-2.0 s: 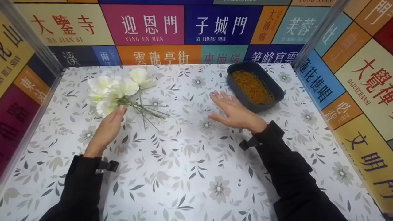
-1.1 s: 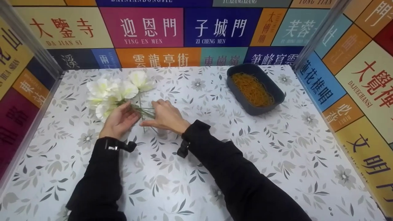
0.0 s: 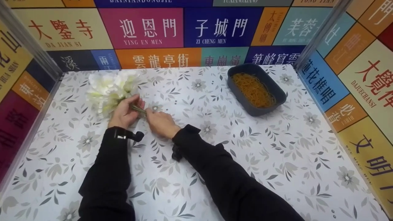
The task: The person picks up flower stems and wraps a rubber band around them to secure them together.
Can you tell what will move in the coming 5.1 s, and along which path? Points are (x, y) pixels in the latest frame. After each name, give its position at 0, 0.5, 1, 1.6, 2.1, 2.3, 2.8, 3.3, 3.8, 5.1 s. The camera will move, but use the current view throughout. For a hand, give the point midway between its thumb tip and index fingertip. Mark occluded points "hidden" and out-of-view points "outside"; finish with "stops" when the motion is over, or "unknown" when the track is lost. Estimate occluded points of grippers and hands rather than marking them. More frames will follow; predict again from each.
bunch of white flowers: (120, 100) (119, 101) (121, 101) (142, 101) (155, 102) (157, 101) stops
left hand: (142, 93) (131, 91) (135, 97) (156, 99) (170, 100) (173, 101) (171, 100) (174, 100) (171, 99) (174, 100)
right hand: (154, 115) (151, 120) (161, 121) (185, 124) (201, 130) (203, 133) (206, 130) (206, 135) (224, 104) (257, 96)

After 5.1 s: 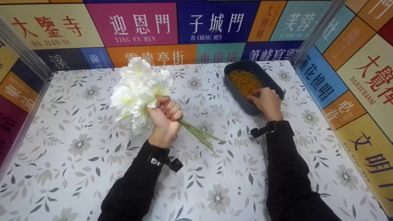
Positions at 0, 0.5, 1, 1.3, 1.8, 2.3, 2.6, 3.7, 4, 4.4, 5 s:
bunch of white flowers: (151, 103) (150, 102) (147, 101) (147, 101) (142, 100) (136, 99) (133, 99) (131, 99) (134, 100) (142, 101) (155, 104)
yellow rubber band: hidden hidden (254, 95) (258, 91) (260, 79) (243, 94) (231, 112) (224, 120) (214, 124) (208, 126) (202, 128)
left hand: (168, 101) (167, 101) (164, 100) (163, 99) (159, 98) (153, 97) (150, 96) (149, 96) (152, 97) (159, 99) (171, 103)
right hand: (254, 94) (256, 95) (261, 90) (264, 84) (269, 72) (257, 84) (243, 97) (230, 107) (222, 112) (215, 114) (208, 115)

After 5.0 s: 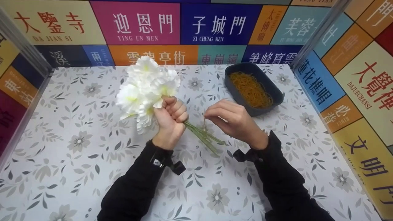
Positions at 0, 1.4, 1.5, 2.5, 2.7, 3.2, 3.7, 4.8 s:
bunch of white flowers: (157, 103) (139, 102) (136, 102) (144, 99) (155, 98) (173, 99) (155, 105) (129, 100)
yellow rubber band: (204, 127) (184, 125) (183, 125) (189, 127) (199, 120) (218, 110) (202, 119) (176, 126)
left hand: (174, 102) (158, 101) (155, 100) (166, 101) (174, 99) (188, 106) (173, 107) (147, 95)

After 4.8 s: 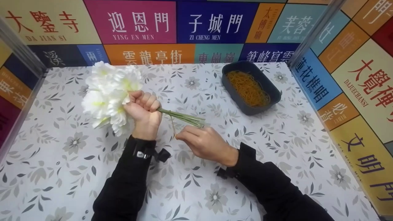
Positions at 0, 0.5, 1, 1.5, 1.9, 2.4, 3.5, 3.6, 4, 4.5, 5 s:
bunch of white flowers: (125, 100) (143, 103) (164, 105) (155, 106) (138, 103) (128, 101) (165, 96) (168, 97) (164, 100) (145, 101) (129, 100)
yellow rubber band: (173, 126) (183, 127) (206, 118) (199, 120) (183, 125) (179, 128) (202, 124) (203, 123) (200, 125) (188, 126) (179, 124)
left hand: (143, 96) (159, 99) (180, 108) (174, 107) (158, 102) (149, 98) (183, 106) (184, 106) (180, 107) (163, 102) (150, 98)
right hand: (182, 136) (191, 131) (216, 100) (205, 104) (186, 128) (184, 138) (213, 107) (215, 103) (208, 103) (192, 120) (182, 133)

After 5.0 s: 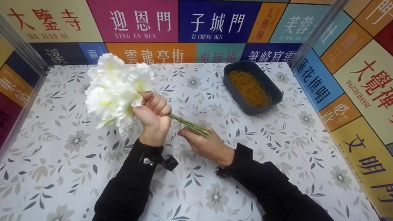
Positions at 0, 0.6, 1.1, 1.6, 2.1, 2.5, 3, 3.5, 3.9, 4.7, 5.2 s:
bunch of white flowers: (131, 99) (124, 97) (128, 95) (112, 93) (102, 94) (103, 93) (107, 91) (149, 96) (149, 96) (153, 97) (164, 93)
yellow rubber band: (181, 123) (177, 122) (180, 119) (169, 112) (160, 109) (161, 109) (165, 112) (189, 126) (190, 129) (190, 130) (190, 134)
left hand: (152, 97) (147, 96) (152, 95) (137, 91) (125, 90) (127, 89) (134, 91) (172, 103) (171, 100) (172, 99) (181, 99)
right hand: (184, 132) (187, 132) (194, 127) (195, 129) (199, 126) (203, 124) (201, 127) (195, 129) (196, 125) (197, 136) (197, 142)

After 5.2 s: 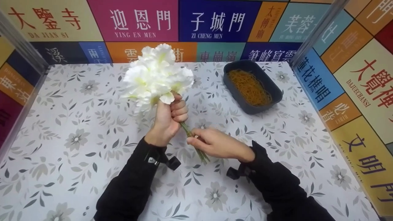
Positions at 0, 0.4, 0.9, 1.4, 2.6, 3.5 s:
bunch of white flowers: (163, 91) (169, 94) (183, 101) (198, 89) (203, 102) (203, 103)
yellow rubber band: (189, 133) (189, 136) (192, 139) (202, 127) (203, 130) (204, 131)
left hand: (180, 98) (184, 100) (197, 101) (205, 98) (206, 110) (205, 110)
right hand: (196, 140) (195, 143) (197, 147) (203, 134) (204, 135) (208, 136)

